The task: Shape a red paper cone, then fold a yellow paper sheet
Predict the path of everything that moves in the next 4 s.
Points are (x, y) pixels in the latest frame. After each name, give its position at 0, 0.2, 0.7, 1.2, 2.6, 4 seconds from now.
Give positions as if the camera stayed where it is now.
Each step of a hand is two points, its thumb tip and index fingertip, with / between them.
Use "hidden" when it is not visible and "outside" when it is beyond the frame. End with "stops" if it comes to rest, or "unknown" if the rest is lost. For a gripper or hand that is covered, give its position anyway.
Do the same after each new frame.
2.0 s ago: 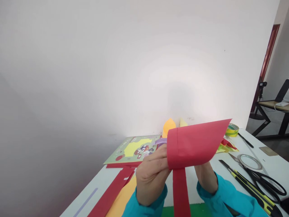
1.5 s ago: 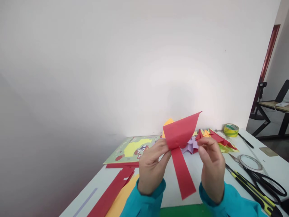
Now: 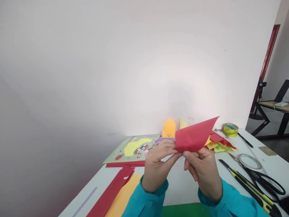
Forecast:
red paper cone with two strips: (193, 136) (196, 138) (177, 133) (179, 135) (186, 144) (177, 149)
left hand: (183, 154)/(186, 152) (182, 154)/(185, 151) (173, 146)/(170, 144) (177, 152)/(178, 144) (174, 156)/(180, 156) (170, 155)/(169, 155)
right hand: (184, 151)/(183, 162) (184, 151)/(184, 168) (202, 139)/(188, 144) (183, 149)/(170, 153) (177, 169)/(169, 160) (173, 179)/(165, 188)

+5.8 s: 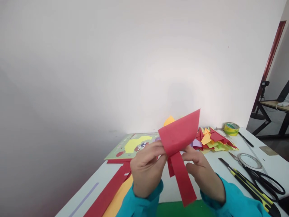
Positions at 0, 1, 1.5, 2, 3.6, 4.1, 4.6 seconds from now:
red paper cone with two strips: (179, 135) (178, 136) (195, 148) (175, 141) (191, 144) (195, 150) (167, 127)
left hand: (171, 150)/(177, 149) (169, 152)/(174, 148) (178, 162)/(187, 164) (168, 153)/(170, 150) (180, 161)/(187, 163) (180, 166)/(188, 166) (161, 147)/(156, 139)
right hand: (178, 162)/(171, 170) (175, 166)/(167, 167) (178, 159)/(174, 152) (179, 158)/(174, 168) unknown

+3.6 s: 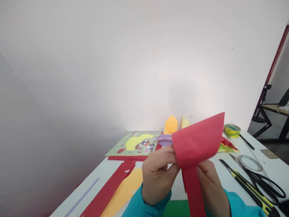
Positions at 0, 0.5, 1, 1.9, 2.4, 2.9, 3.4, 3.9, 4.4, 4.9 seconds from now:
red paper cone with two strips: (197, 143) (201, 148) (173, 125) (184, 122) (187, 129) (178, 140) (166, 135) (167, 137) (172, 141) (171, 150)
left hand: (186, 159)/(194, 161) (186, 164)/(195, 163) (167, 145)/(162, 137) (182, 140)/(184, 130) (164, 135)/(164, 132) (189, 155)/(190, 148) (182, 149)/(179, 138) (181, 151)/(179, 139) (181, 152)/(183, 146) (181, 156)/(181, 143)

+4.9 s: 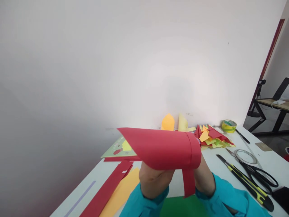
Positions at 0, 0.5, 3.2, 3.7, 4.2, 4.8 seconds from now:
red paper cone with two strips: (166, 149) (142, 148) (158, 147) (161, 156) (150, 143) (161, 156)
left hand: (176, 155)/(176, 142) (166, 155)/(159, 148) (177, 156)/(173, 146) (155, 158)/(156, 135) (174, 150)/(170, 143) (165, 157)/(159, 138)
right hand: (185, 147)/(176, 152) (179, 152)/(176, 159) (184, 154)/(174, 170) unknown

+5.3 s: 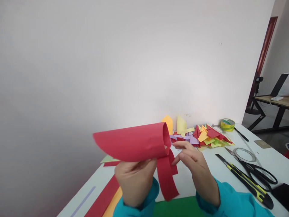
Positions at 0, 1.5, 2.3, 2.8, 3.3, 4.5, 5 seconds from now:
red paper cone with two strips: (138, 143) (141, 158) (149, 156) (153, 155) (138, 152) (153, 150) (141, 165)
left hand: (166, 154)/(157, 148) (170, 158)/(158, 151) unknown
right hand: (178, 152)/(170, 169) (178, 157)/(167, 175) unknown

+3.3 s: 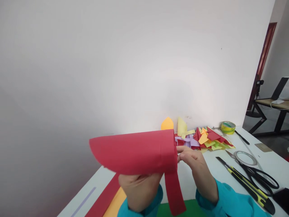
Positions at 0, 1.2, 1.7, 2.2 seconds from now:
red paper cone with two strips: (141, 153) (155, 151) (145, 165) (149, 144)
right hand: (178, 153)/(171, 167) (177, 164)/(165, 174) unknown

